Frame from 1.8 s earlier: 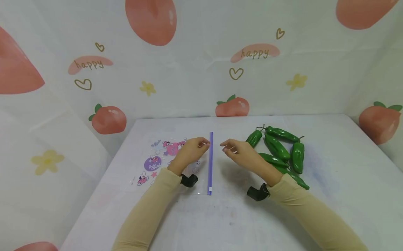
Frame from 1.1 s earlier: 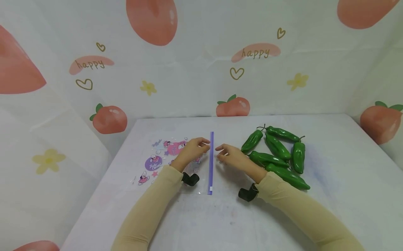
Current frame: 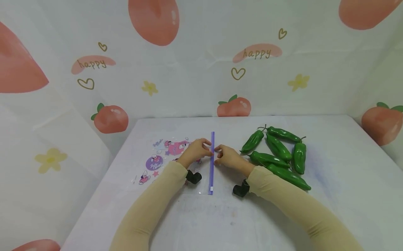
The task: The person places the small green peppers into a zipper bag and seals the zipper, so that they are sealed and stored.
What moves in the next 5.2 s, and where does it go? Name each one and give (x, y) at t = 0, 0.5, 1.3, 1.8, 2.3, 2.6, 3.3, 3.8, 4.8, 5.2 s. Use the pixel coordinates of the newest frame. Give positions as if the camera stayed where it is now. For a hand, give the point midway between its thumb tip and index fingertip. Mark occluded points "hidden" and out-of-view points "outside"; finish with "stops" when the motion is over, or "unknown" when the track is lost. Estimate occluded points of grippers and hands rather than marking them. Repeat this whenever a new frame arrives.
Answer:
left hand: (211, 150) (212, 151) (212, 151) (211, 149) (211, 149) (211, 149) (208, 145) (204, 142) (202, 139) (202, 139)

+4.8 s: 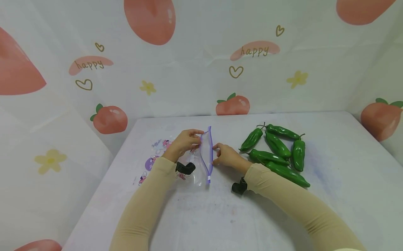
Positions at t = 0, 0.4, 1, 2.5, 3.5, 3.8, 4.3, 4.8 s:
right hand: (211, 156) (211, 156) (211, 156) (227, 135) (242, 146) (248, 150) (258, 157) (268, 163)

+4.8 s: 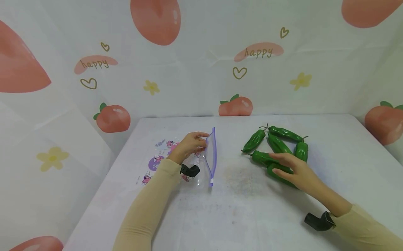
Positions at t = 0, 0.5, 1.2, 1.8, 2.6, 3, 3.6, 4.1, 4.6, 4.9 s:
green pepper: (284, 177) (284, 177) (287, 176) (285, 177) (286, 179) (285, 178) (282, 174) (274, 170) (268, 168) (264, 166)
right hand: (271, 164) (277, 168) (280, 172) (279, 176) (281, 179) (280, 177) (276, 171) (269, 168) (263, 166) (259, 164)

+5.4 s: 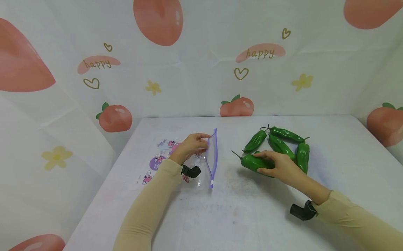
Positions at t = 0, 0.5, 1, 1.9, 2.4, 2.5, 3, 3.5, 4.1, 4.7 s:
green pepper: (260, 165) (256, 164) (252, 164) (243, 165) (240, 166) (240, 166) (237, 165) (234, 165) (230, 167) (228, 167)
right hand: (255, 165) (251, 164) (246, 163) (238, 164) (235, 165) (234, 164) (230, 164) (227, 164) (225, 166) (225, 168)

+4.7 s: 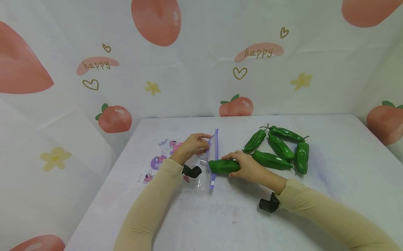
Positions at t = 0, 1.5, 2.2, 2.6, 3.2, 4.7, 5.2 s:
green pepper: (227, 167) (217, 164) (211, 164) (208, 164) (205, 165) stops
right hand: (225, 168) (224, 163) (219, 164) (217, 165) (215, 167) stops

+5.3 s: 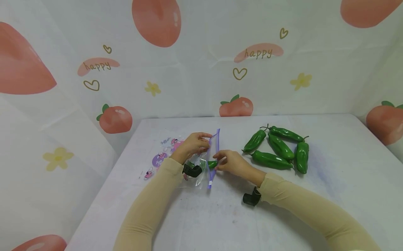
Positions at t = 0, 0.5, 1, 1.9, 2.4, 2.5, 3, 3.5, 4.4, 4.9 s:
right hand: (213, 165) (216, 158) (224, 149) (246, 147) (260, 149) (262, 149) (266, 152) (266, 156) (265, 163) (266, 162)

